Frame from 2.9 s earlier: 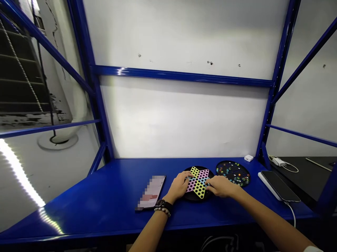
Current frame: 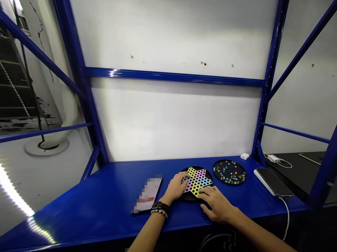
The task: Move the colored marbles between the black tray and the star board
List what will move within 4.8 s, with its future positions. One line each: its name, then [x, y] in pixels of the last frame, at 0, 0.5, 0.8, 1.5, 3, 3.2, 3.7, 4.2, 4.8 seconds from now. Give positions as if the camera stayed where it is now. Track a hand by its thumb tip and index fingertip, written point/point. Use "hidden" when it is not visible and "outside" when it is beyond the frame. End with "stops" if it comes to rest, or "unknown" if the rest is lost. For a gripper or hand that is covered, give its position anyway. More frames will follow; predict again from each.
round black Chinese checkers board with colorful star: [195, 181] [195, 181] [195, 181] [195, 181] [195, 181] [195, 181] [195, 181] [200, 185] [201, 187]
right hand: [202, 207]/[197, 200] [204, 204]/[200, 194] [206, 196]/[202, 194] [203, 207]/[201, 189] [223, 170]/[225, 174] [222, 175]/[223, 176] [223, 176]/[222, 176] [228, 160]/[229, 162] [228, 167]/[228, 165]

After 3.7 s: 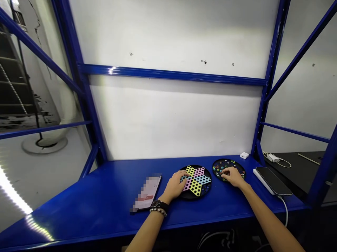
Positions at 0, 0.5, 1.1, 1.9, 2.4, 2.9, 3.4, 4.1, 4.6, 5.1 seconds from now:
round black Chinese checkers board with colorful star: [194, 180] [199, 184] stops
right hand: [222, 175]/[221, 175] [228, 159]/[228, 161] [227, 166]/[227, 164] [221, 168]/[221, 167] [232, 155]/[230, 160] unknown

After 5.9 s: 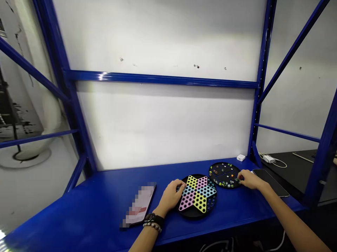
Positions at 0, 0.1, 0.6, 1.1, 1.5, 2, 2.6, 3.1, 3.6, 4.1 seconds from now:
right hand: [241, 181]/[238, 180] [241, 181]/[238, 180] [229, 184]/[227, 181] [228, 185]/[227, 183] [232, 185]/[228, 184] [227, 181]/[227, 179] [231, 172]/[235, 175] [230, 163]/[233, 172] [225, 178]/[223, 182] [221, 179]/[222, 181]

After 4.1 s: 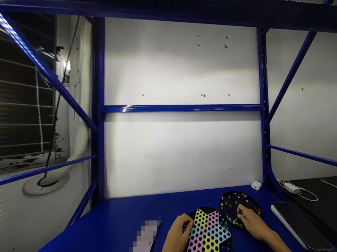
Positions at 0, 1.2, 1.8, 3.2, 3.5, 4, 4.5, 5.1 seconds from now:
right hand: [238, 214]/[240, 217] [225, 210]/[226, 212] [225, 212]/[229, 218] [224, 209]/[228, 218] [224, 201]/[229, 215] [221, 191]/[226, 204] [232, 188]/[236, 200] [203, 204]/[206, 209]

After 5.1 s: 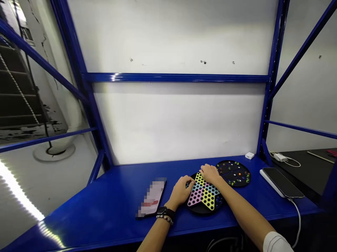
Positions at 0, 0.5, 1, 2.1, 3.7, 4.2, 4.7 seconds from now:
left hand: [192, 182]/[195, 184] [193, 181]/[194, 184] [192, 182]/[194, 184] [193, 181]/[194, 184] [196, 180]/[198, 183] outside outside
right hand: [200, 170]/[202, 173] [200, 172]/[202, 174] [197, 178]/[198, 171] [236, 175]/[232, 179] [265, 244]/outside outside [224, 192]/[223, 195]

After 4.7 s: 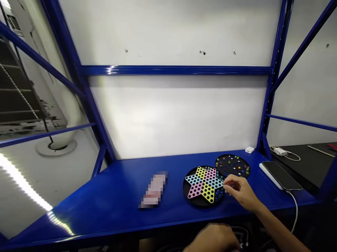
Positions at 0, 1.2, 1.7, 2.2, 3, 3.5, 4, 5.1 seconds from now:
left hand: outside [190, 171]/[191, 172] [190, 171]/[191, 172] [190, 172]/[191, 173] [190, 171]/[191, 172] [184, 165]/[186, 167] [185, 166]/[187, 168] [188, 168]/[189, 170]
right hand: [222, 185]/[222, 188] [240, 159]/[236, 158] [232, 158]/[232, 159] [227, 149]/[226, 151] [219, 154]/[220, 160] [218, 159]/[216, 161] [215, 160]/[215, 163] [187, 177]/[186, 167]

